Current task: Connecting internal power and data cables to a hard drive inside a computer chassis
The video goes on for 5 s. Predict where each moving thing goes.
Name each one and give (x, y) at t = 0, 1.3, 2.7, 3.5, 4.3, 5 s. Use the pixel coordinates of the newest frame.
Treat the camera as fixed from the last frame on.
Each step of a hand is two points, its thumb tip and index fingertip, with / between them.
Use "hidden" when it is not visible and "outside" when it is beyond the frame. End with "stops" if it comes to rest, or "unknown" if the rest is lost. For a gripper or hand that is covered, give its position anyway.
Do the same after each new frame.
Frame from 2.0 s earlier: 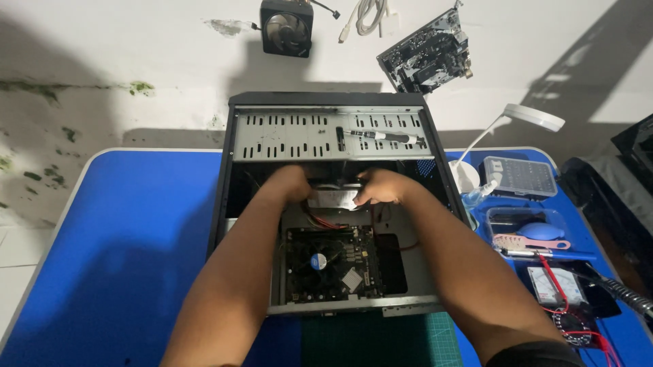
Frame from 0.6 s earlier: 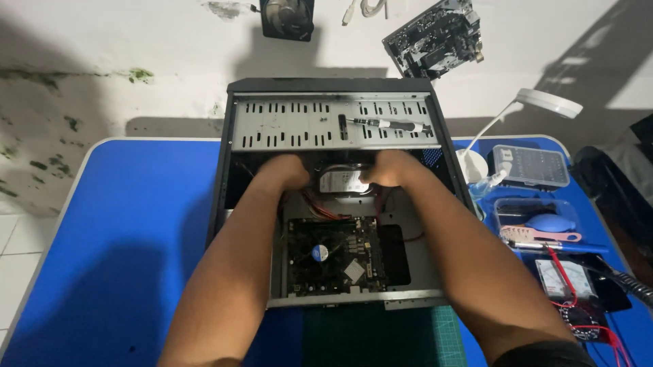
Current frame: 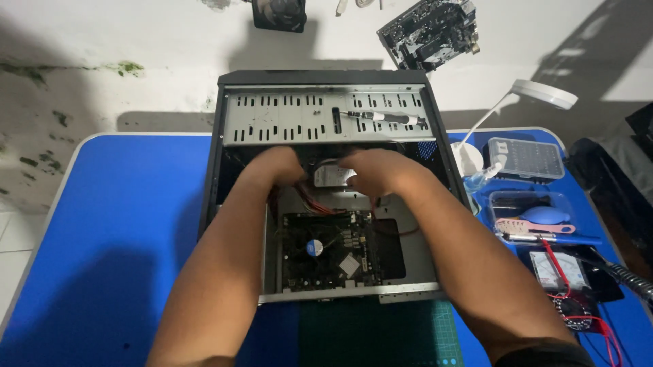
multicolored power cable bundle: (303, 194) (291, 185) (300, 181) (300, 179) (301, 185) (302, 188)
left hand: (305, 177)/(293, 177) (275, 161)/(271, 170) (320, 159)/(314, 173) (314, 167)/(307, 168) (309, 157)/(301, 171) (305, 157)/(289, 177)
right hand: (349, 179)/(345, 170) (328, 192)/(312, 186) (315, 172)/(305, 154) (317, 171)/(306, 166) (321, 170)/(310, 166) (315, 183)/(307, 185)

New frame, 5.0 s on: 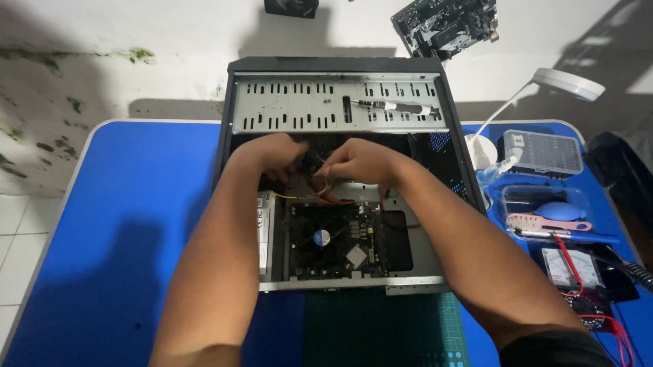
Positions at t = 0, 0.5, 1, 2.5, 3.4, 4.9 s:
multicolored power cable bundle: (311, 177) (307, 173) (309, 166) (300, 166) (303, 172) (314, 146)
left hand: (315, 145)/(298, 166) (305, 172)/(304, 172) (303, 189)/(299, 185) (283, 184)/(279, 188) (290, 170)/(302, 170) (301, 145)/(283, 143)
right hand: (325, 173)/(317, 175) (325, 169)/(317, 166) (329, 162)/(322, 143) (332, 139)/(335, 142) (322, 153)/(316, 139) (364, 119)/(369, 120)

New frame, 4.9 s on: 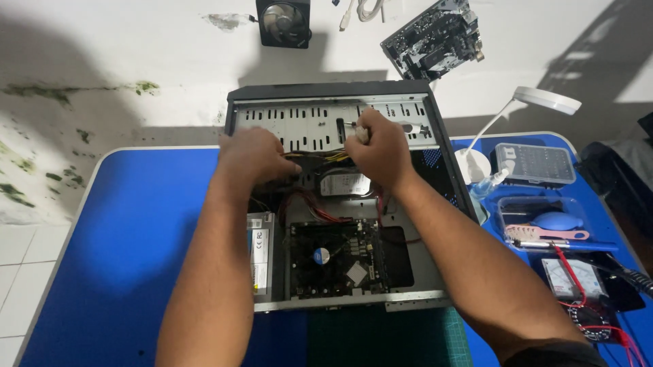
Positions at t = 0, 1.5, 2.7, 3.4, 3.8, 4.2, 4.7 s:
multicolored power cable bundle: (311, 168) (301, 193) (298, 196) (299, 194) (296, 193) (297, 191) (309, 191)
left hand: (298, 168)/(281, 166) (288, 182)/(281, 185) (278, 196)/(273, 207) (285, 189)/(284, 200) (285, 188)/(282, 195) (276, 187)/(274, 190) (307, 188)/(299, 195)
right hand: (358, 140)/(362, 142) (325, 194)/(318, 186) (330, 196)/(327, 192) (331, 196)/(327, 191) (330, 196)/(326, 191) (331, 196)/(327, 191) (329, 184)/(323, 169)

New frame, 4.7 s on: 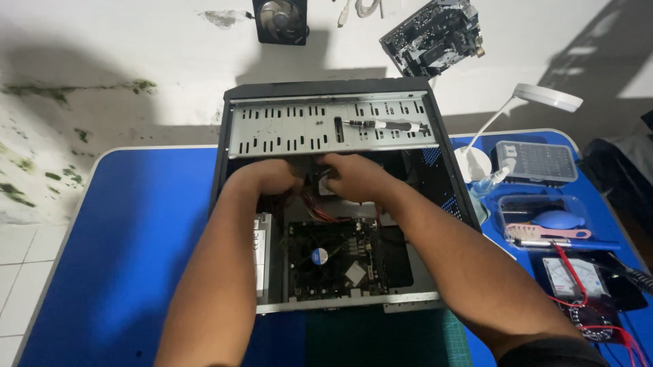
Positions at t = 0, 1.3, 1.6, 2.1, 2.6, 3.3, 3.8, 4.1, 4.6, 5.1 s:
left hand: (304, 186)/(297, 193) (305, 183)/(301, 183) (301, 179)/(297, 179) (302, 170)/(299, 173) (296, 170)/(293, 175) (286, 186)/(293, 195) (287, 198)/(304, 183) (308, 187)/(323, 170) (311, 184)/(315, 178) (303, 161)/(291, 168)
right hand: (326, 182)/(320, 166) (324, 171)/(321, 168) (329, 161)/(328, 158) (321, 190)/(322, 184) (326, 188)/(322, 183) (321, 169)/(323, 168) (318, 176)/(320, 174) (320, 183)/(315, 176) (318, 185)/(313, 176) (324, 182)/(322, 180)

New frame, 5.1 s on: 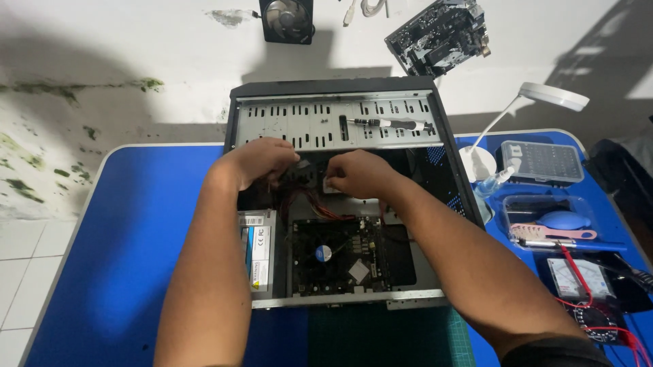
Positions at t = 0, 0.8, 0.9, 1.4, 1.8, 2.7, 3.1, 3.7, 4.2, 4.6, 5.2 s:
multicolored power cable bundle: (299, 186) (300, 189) (300, 188) (299, 189) (298, 190) (299, 190) (301, 191) (302, 192) (310, 197) (312, 199) (319, 207)
left hand: (308, 160)/(296, 167) (291, 187)/(293, 203) (279, 179)/(277, 189) (277, 173)/(275, 183) (284, 170)/(285, 180) (279, 175)/(277, 188) (297, 178)/(288, 181) (298, 182)/(296, 179) (312, 186)/(312, 176) (311, 188)/(307, 181) (329, 185)/(323, 174)
right hand: (329, 181)/(327, 179) (333, 181)/(332, 180) (333, 183)/(332, 181) (333, 184)/(331, 183) (338, 185)/(333, 187) (352, 221)/(337, 212) (341, 227)/(337, 216) (339, 221)/(339, 216) (346, 219)/(341, 216) (369, 182)/(364, 176) (390, 174)/(393, 175)

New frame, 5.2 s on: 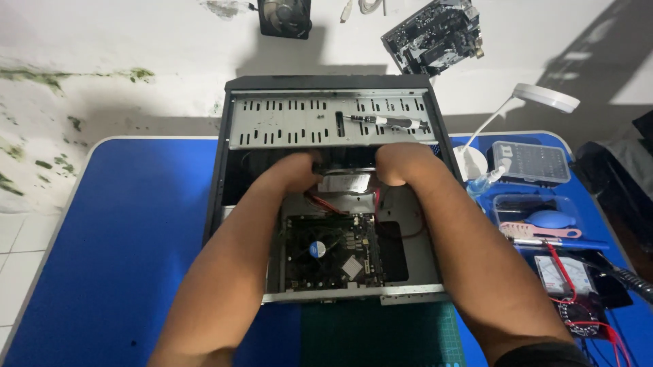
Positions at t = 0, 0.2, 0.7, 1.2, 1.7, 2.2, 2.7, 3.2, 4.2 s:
silver hard drive: (344, 182) (344, 183) (347, 189) (353, 186) (349, 186) (354, 196) (348, 197) (341, 197) (337, 188)
left hand: (324, 180)/(318, 169) (325, 179)/(326, 170) (336, 180)/(336, 172) (342, 151)/(343, 172) (350, 170)/(344, 191) (353, 179)/(337, 175) (349, 158)/(328, 176) (338, 194)/(343, 172) (344, 156)/(339, 175)
right hand: (386, 170)/(388, 171) (376, 180)/(375, 173) (358, 181)/(348, 158) (368, 178)/(358, 167) (367, 180)/(354, 166) (361, 181)/(354, 171) (337, 178)/(344, 178) (334, 182)/(339, 180) (333, 178)/(333, 181)

